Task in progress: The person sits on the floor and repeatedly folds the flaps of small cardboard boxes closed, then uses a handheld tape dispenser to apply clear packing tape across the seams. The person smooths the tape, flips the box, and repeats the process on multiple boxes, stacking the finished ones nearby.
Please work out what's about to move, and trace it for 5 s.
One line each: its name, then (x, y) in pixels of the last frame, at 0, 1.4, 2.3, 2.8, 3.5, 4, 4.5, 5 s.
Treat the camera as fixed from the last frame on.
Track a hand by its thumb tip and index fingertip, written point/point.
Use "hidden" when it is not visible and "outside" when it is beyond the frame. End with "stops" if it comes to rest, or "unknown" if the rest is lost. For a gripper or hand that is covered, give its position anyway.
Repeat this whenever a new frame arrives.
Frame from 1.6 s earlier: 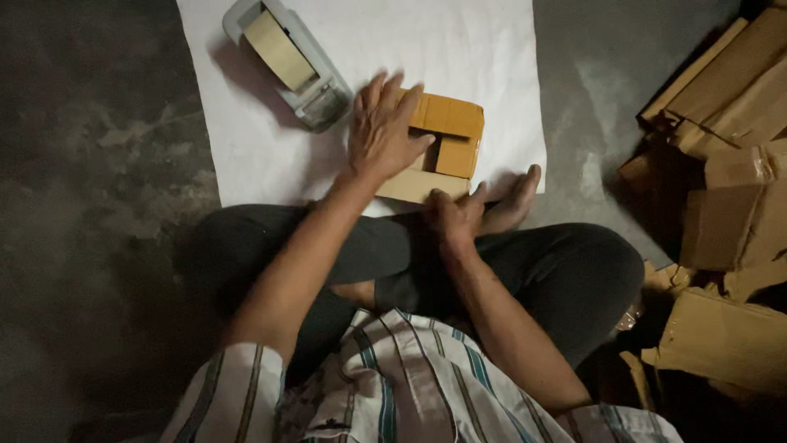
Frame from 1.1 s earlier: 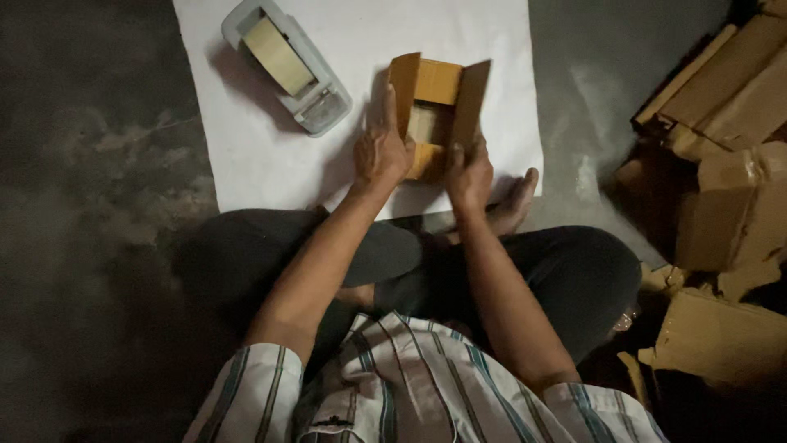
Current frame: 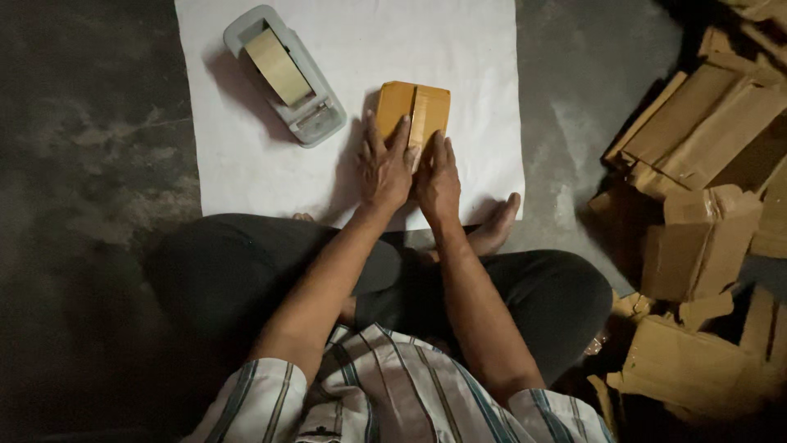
small yellow-brown cardboard box: (412, 121) (398, 114) (410, 87) (420, 78) (420, 71) (413, 74) (423, 67) (423, 67)
grey tape dispenser: (284, 75) (284, 75) (299, 80) (319, 94) (318, 89) (318, 89) (321, 85) (303, 90)
left hand: (418, 153)/(405, 116) (419, 177)/(389, 116) (356, 112)/(289, 129) (356, 143)/(283, 157) (404, 173)/(380, 159) (379, 150)/(346, 150) (352, 151)/(339, 153) (321, 146)/(333, 139)
right hand: (423, 159)/(441, 134) (420, 131)/(437, 96) (408, 128)/(409, 97) (423, 123)/(439, 96) (427, 150)/(424, 120) (418, 155)/(410, 128) (368, 115)/(364, 115) (337, 112)/(344, 111)

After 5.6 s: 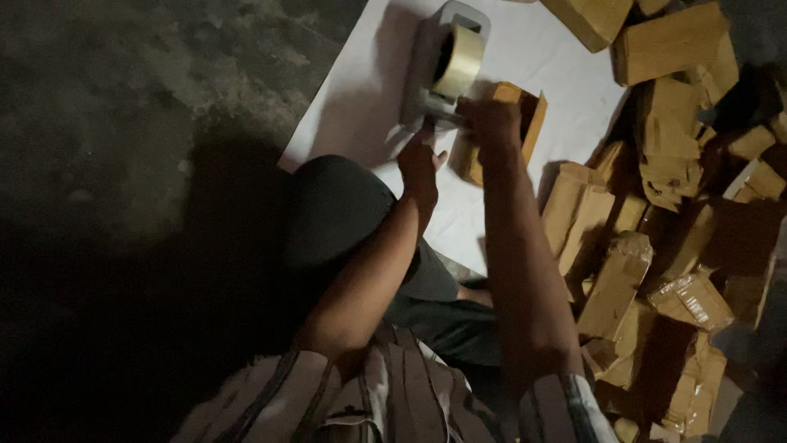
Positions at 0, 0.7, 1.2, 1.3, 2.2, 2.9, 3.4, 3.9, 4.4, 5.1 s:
small yellow-brown cardboard box: (509, 129) (509, 129) (509, 129) (509, 129) (512, 126) (511, 130) (506, 129) (505, 143) (496, 181) (474, 187)
grey tape dispenser: (450, 68) (464, 83) (467, 85) (468, 84) (476, 85) stops
strip of clear packing tape: hidden (445, 141) (447, 144) (448, 147) (540, 174) (538, 151) (533, 140) (530, 150) hidden hidden
left hand: (426, 129)/(431, 129) (426, 123)/(429, 124) (456, 131)/(444, 141) (456, 130)/(444, 136) (550, 164)/(544, 157) (546, 141)/(544, 130) (535, 126)/(541, 108) (532, 137)/(548, 115) (523, 142)/(510, 124) (493, 168)/(471, 150)
right hand: (460, 104)/(462, 112) (450, 151)/(458, 148) (445, 158)/(445, 156) (443, 156)/(443, 154) (537, 185)/(537, 184) (534, 159)/(539, 170) (535, 148)/(540, 158) (531, 160)/(534, 177) (543, 223)/(532, 225) (542, 199)/(556, 222)

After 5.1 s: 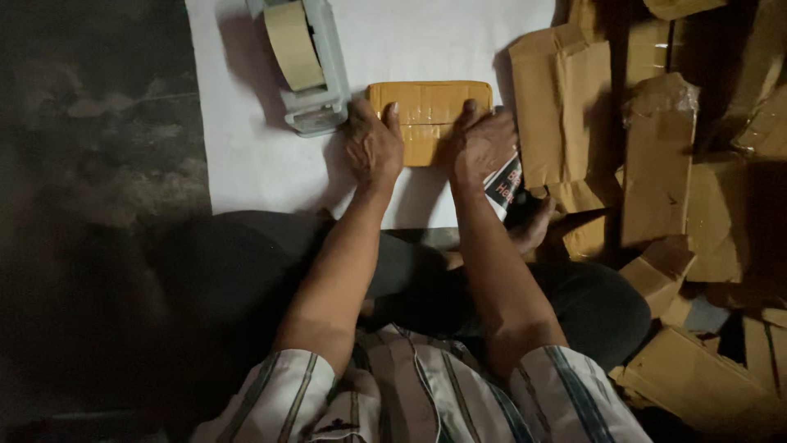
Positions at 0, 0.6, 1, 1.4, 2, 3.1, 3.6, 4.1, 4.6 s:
small yellow-brown cardboard box: (428, 122) (426, 123) (432, 119) (427, 117) (440, 122) (437, 127) (445, 129) (448, 126) (444, 132)
left hand: (394, 107)/(364, 104) (384, 105)/(366, 108) (416, 119)/(377, 68) (412, 161)/(426, 70) (413, 161)/(427, 65) (412, 119)/(378, 86) (400, 119)/(390, 97) (403, 129)/(393, 117) (422, 173)/(420, 84)
right hand: (474, 98)/(511, 110) (414, 79)/(459, 46) (443, 123)/(494, 67) (430, 136)/(437, 64) (410, 168)/(412, 109) (445, 114)/(485, 88) (432, 121)/(467, 82) (419, 115)/(458, 80) (454, 157)/(473, 90)

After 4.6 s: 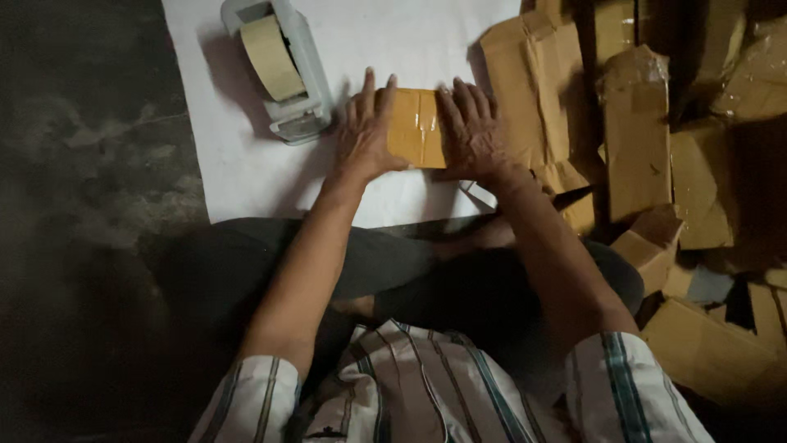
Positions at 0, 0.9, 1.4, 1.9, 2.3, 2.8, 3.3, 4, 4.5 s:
small yellow-brown cardboard box: (421, 127) (423, 123) (414, 106) (402, 109) (406, 105) (405, 107) (428, 90) (406, 96) (394, 100)
left hand: (403, 171)/(388, 81) (409, 120)/(390, 98) (383, 119)/(349, 93) (370, 108)/(332, 85) (377, 114)/(346, 77) (372, 101)/(344, 72) (309, 83)/(349, 80) (400, 121)/(328, 83) (406, 141)/(324, 93)
right hand: (432, 152)/(441, 81) (480, 95)/(488, 68) (448, 99)/(475, 70) (443, 92)/(477, 66) (392, 133)/(424, 77) (413, 120)/(433, 75) (563, 62)/(505, 69) (448, 99)/(477, 67) (395, 123)/(416, 75)

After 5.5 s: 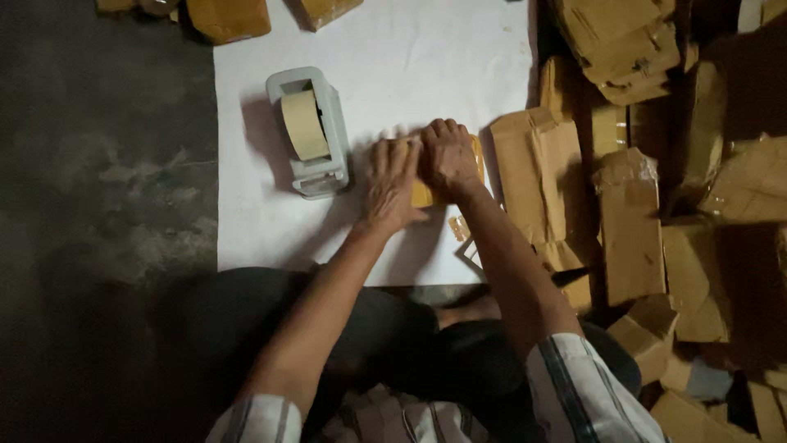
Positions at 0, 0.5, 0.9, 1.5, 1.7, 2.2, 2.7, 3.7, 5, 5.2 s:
small yellow-brown cardboard box: (427, 170) (427, 170) (424, 173) (424, 173) (429, 176) (453, 179) (368, 86) hidden hidden hidden
left hand: (427, 221)/(412, 139) (421, 154)/(408, 121) (415, 143)/(397, 144) (423, 227)/(409, 148) (418, 223)/(413, 149) (437, 203)/(401, 163) (390, 196)/(404, 192) (434, 232)/(423, 200) (440, 275)/(433, 266) (443, 286)/(432, 286)
right hand: (416, 150)/(420, 138) (436, 146)/(454, 134) (435, 142)/(457, 142) (461, 153)/(475, 146) (464, 171)/(483, 172) (480, 228)/(477, 228) (419, 142)/(422, 131) (504, 233)/(501, 219) (490, 225)/(492, 211) (497, 235)/(492, 222)

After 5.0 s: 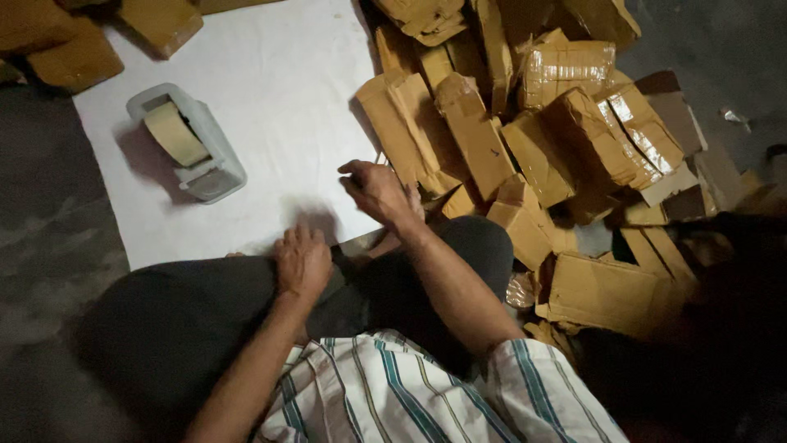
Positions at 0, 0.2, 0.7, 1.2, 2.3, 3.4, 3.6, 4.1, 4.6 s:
flattened yellow box with taped seam: (453, 59) (453, 59) (453, 59) (453, 59) (468, 65) (241, 171) (269, 178) (271, 178) (274, 173)
wide flattened tan carton: (406, 129) (406, 129) (406, 129) (406, 129) (406, 129) (406, 129) (406, 129) (425, 115) (446, 124)
left hand: (325, 244)/(317, 240) (333, 255)/(326, 260) (334, 254)/(325, 261) (334, 247)/(327, 258) (326, 251)/(320, 257) (303, 217)/(299, 219) (309, 229)/(279, 184) (290, 220)/(288, 195) (300, 219)/(298, 204)
right hand: (343, 183)/(345, 172) (360, 194)/(354, 185) (368, 207)/(365, 191) (404, 188)/(410, 173) (490, 77)/(503, 69) (354, 182)/(352, 172) (349, 213)/(336, 196) (418, 191)/(412, 169) (384, 204)/(382, 197)

